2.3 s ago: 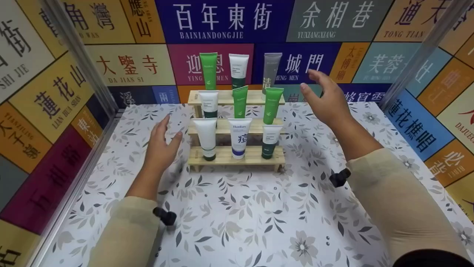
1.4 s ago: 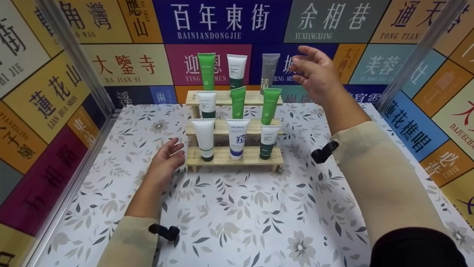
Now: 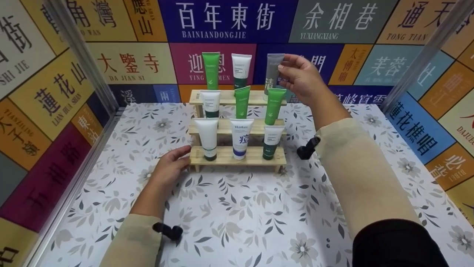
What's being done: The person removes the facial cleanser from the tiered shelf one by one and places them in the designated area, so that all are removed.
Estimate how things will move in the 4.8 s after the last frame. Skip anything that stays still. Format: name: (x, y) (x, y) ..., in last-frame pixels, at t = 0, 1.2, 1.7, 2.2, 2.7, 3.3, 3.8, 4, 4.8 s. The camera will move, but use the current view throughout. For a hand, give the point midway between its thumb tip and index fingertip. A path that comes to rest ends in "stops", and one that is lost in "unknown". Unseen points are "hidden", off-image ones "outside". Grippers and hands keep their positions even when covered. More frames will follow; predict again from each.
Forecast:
gray cleanser tube: (273, 73) (301, 89) (301, 111) (297, 129) (295, 134) (292, 137) stops
right hand: (284, 60) (313, 72) (312, 95) (308, 111) (305, 116) (299, 121) (299, 121) (300, 120) (305, 119)

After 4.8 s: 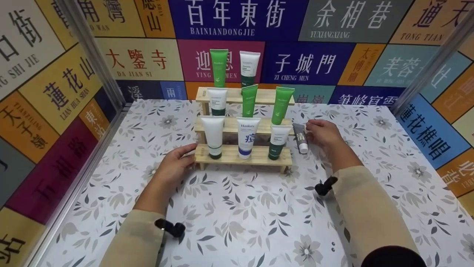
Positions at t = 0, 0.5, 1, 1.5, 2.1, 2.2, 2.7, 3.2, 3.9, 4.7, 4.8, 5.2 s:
white and dark green cleanser tube: (249, 69) (249, 69) (249, 69) (249, 69) (249, 69) (249, 69) (249, 69) (249, 69) (253, 68) (285, 73) (288, 73) (290, 74)
right hand: (312, 119) (312, 103) (312, 95) (308, 76) (293, 55) (290, 51) (277, 40) (266, 51) (265, 55) (297, 57) (299, 57) (301, 59)

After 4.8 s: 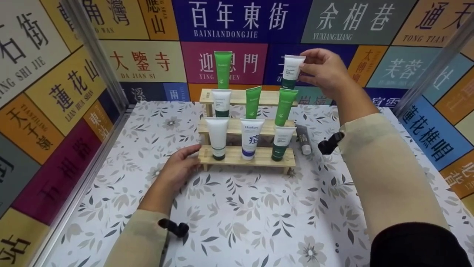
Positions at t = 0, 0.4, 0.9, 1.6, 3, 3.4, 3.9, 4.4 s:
white and dark green cleanser tube: (291, 75) (293, 76) (309, 77) (320, 110) (319, 137) stops
right hand: (303, 59) (304, 61) (322, 62) (333, 93) (328, 120) (329, 121) (331, 120) (331, 112)

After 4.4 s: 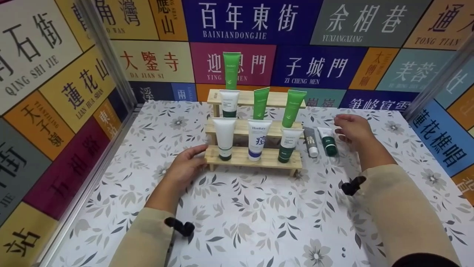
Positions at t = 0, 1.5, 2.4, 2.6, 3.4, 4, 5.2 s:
bright green cleanser tube: (232, 71) (232, 71) (232, 71) (232, 71) (235, 72) (265, 64) (342, 90)
right hand: (339, 114) (294, 55) (251, 50) (247, 51) (245, 56) (277, 46) (358, 69)

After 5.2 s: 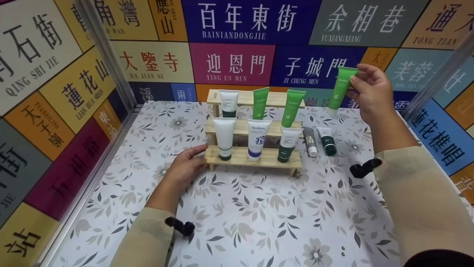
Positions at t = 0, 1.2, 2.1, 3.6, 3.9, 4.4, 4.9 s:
bright green cleanser tube: (341, 90) (353, 135) (345, 139) stops
right hand: (356, 69) (364, 112) (352, 119) (355, 116) (348, 110) (335, 105) (321, 102)

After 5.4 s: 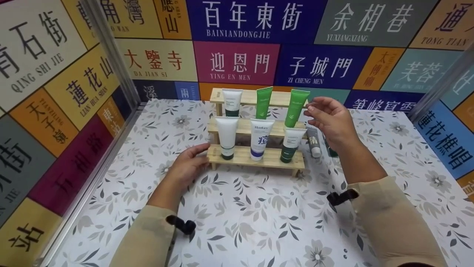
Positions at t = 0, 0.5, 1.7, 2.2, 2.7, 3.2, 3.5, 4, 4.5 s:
bright green cleanser tube: (295, 108) (295, 108) (313, 108) (340, 114) (364, 124) (379, 131) (377, 135) (375, 138) (368, 142)
right hand: (314, 101) (307, 102) (323, 101) (352, 106) (377, 114) (389, 120) (387, 123) (383, 126) (379, 130)

